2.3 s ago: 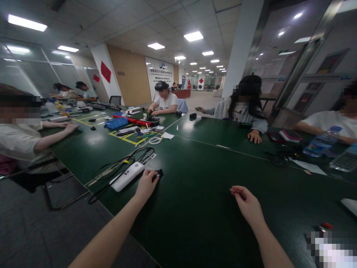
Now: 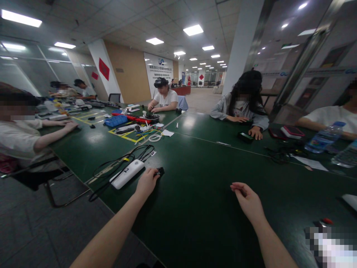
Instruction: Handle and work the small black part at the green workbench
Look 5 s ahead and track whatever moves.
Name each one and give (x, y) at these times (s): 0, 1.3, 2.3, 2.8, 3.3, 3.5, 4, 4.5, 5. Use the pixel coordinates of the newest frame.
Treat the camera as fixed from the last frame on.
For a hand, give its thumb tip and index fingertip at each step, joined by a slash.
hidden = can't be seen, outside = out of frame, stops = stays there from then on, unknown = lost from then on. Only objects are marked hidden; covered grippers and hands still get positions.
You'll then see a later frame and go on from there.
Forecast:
black computer mouse: (160, 172) (213, 189) (216, 192) (213, 190) (215, 191) (215, 193) (216, 194) (217, 193) (168, 171)
small metal-tipped USB receiver: hidden hidden hidden (249, 185) (250, 183) (237, 183) (229, 188) (220, 193) hidden
left hand: (158, 175)/(158, 173) (208, 194)/(213, 175) (211, 195)/(214, 177) (211, 195)/(213, 178) (212, 197)/(217, 184) (213, 198)/(219, 187) (220, 201)/(221, 191) (217, 197)/(219, 194) (166, 172)/(167, 170)
right hand: (235, 190)/(232, 185) (238, 191)/(233, 185) (222, 201)/(219, 196) (253, 185)/(250, 183) (253, 184)/(249, 182) (241, 186)/(237, 181) (223, 196)/(219, 192) (225, 194)/(221, 187) (232, 192)/(227, 186)

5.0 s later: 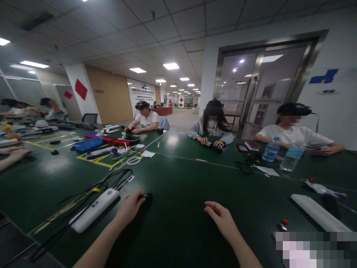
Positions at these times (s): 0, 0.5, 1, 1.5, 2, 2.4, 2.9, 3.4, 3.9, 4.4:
black computer mouse: (147, 197) (145, 198) (145, 196) (145, 196) (146, 197) (147, 195) (146, 195) (145, 194) (140, 195) (185, 205)
left hand: (143, 199)/(145, 196) (143, 200)/(144, 199) (141, 198)/(143, 197) (142, 198)/(143, 196) (142, 199)/(145, 198) (142, 200)/(145, 195) (142, 199)/(147, 195) (141, 199)/(144, 193) (139, 197)/(135, 191) (184, 213)/(185, 198)

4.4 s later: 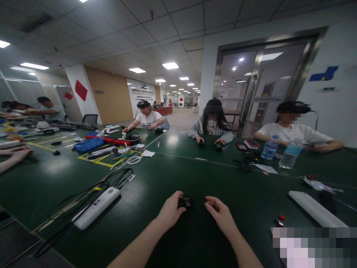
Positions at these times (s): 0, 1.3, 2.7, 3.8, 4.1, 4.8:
black computer mouse: (184, 203) (197, 209) (199, 210) (196, 207) stops
small metal-tipped USB receiver: hidden hidden (223, 193) (219, 194) (205, 199) (198, 207)
left hand: (184, 209)/(184, 195) (198, 217)/(199, 201) (197, 215)/(199, 210) (193, 213)/(195, 199) (194, 214)/(196, 203) (199, 213)/(199, 207)
right hand: (208, 205)/(206, 198) (202, 217)/(199, 212) (225, 195)/(224, 193) (222, 195)/(221, 192) (207, 202)/(205, 197) (200, 209)/(196, 203)

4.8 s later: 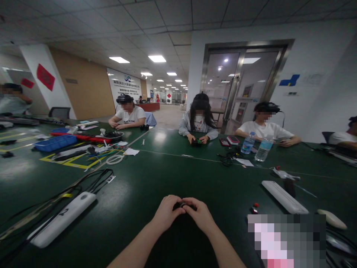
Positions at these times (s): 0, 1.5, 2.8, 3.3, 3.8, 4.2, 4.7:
black computer mouse: (180, 206) (124, 195) stops
left hand: (184, 210)/(184, 203) (119, 194)/(120, 193) (126, 197)/(127, 194) (126, 194)/(125, 194) (128, 197)/(126, 196) (127, 196)/(125, 193) (126, 194)/(125, 196)
right hand: (184, 206)/(181, 201) (194, 197)/(192, 194) stops

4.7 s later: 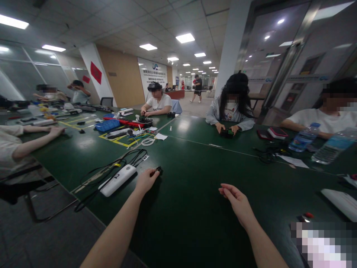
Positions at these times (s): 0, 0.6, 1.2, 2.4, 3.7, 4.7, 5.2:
left hand: (159, 172)/(157, 174) (156, 170)/(157, 172) (156, 169)/(157, 172) (163, 173)/(162, 174) (163, 172)/(161, 172) (145, 164)/(145, 164) (143, 164)/(144, 167)

